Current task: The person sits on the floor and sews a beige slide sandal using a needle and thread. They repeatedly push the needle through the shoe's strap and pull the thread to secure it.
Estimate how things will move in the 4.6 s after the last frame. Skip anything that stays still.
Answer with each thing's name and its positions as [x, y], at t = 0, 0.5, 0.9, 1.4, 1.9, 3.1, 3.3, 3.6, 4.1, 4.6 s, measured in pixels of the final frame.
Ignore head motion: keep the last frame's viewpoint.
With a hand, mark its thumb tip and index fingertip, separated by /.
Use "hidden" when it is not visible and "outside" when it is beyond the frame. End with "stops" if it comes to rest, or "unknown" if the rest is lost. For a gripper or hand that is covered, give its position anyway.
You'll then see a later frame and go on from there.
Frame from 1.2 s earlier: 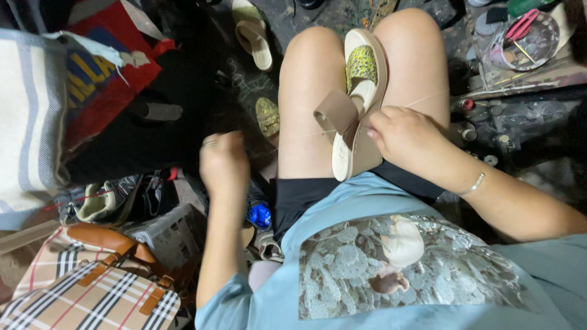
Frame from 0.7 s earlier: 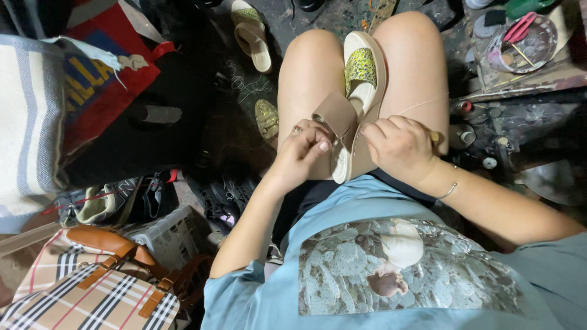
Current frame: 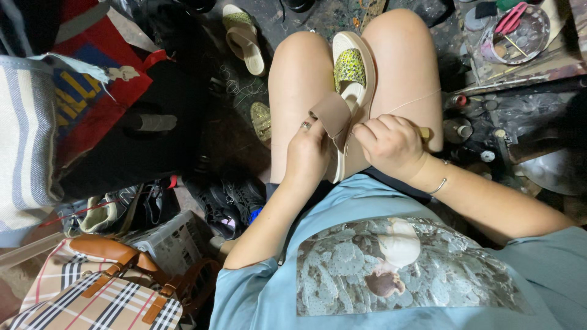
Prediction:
wooden-handled sewing awl: [421, 133] [421, 131] [421, 136] [421, 140] hidden [478, 144] [479, 147] [472, 154] hidden hidden
thin beige sewing thread: [411, 103] [410, 104] [411, 105] [417, 106] [412, 105] [368, 129] [371, 129] [369, 136] [363, 135] [402, 108]
left hand: [326, 134]/[332, 120] [322, 135]/[329, 125] [323, 136]/[328, 128] [324, 142]/[328, 131] [328, 146]/[330, 139] [328, 143]/[327, 136] [328, 144]/[325, 134] [323, 143]/[320, 134] [325, 144]/[318, 131] [326, 141]/[319, 139]
right hand: [364, 136]/[357, 130] [363, 138]/[361, 134] [357, 134]/[362, 129] [364, 140]/[358, 133] [363, 139]/[365, 135] [399, 135]/[393, 132] [397, 139]/[397, 133] [376, 188]/[382, 146] [361, 144]/[374, 118] [361, 137]/[363, 132]

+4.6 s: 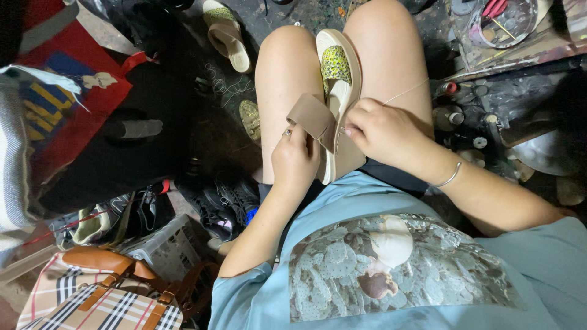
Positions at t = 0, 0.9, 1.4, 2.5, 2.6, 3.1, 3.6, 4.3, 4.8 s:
wooden-handled sewing awl: hidden hidden hidden [441, 118] [436, 121] [422, 129] [424, 132] [399, 119] [391, 125]
thin beige sewing thread: [390, 99] [355, 126] [386, 101] [281, 125] [280, 127] [272, 120] [270, 118] [358, 115] [358, 115]
left hand: [313, 136]/[306, 135] [321, 136]/[323, 128] [312, 141]/[310, 132] [251, 127]/[248, 131] [257, 122]/[258, 134] [212, 92]/[223, 104] [217, 86]/[227, 96] [333, 136]/[328, 128] [330, 134]/[328, 116]
right hand: [349, 131]/[351, 126] [361, 126]/[362, 124] [350, 136]/[350, 131] [361, 123]/[364, 119] [358, 121]/[362, 117] [352, 128]/[354, 124] [349, 134]/[354, 124] [391, 128]/[367, 114] [393, 136]/[365, 123]

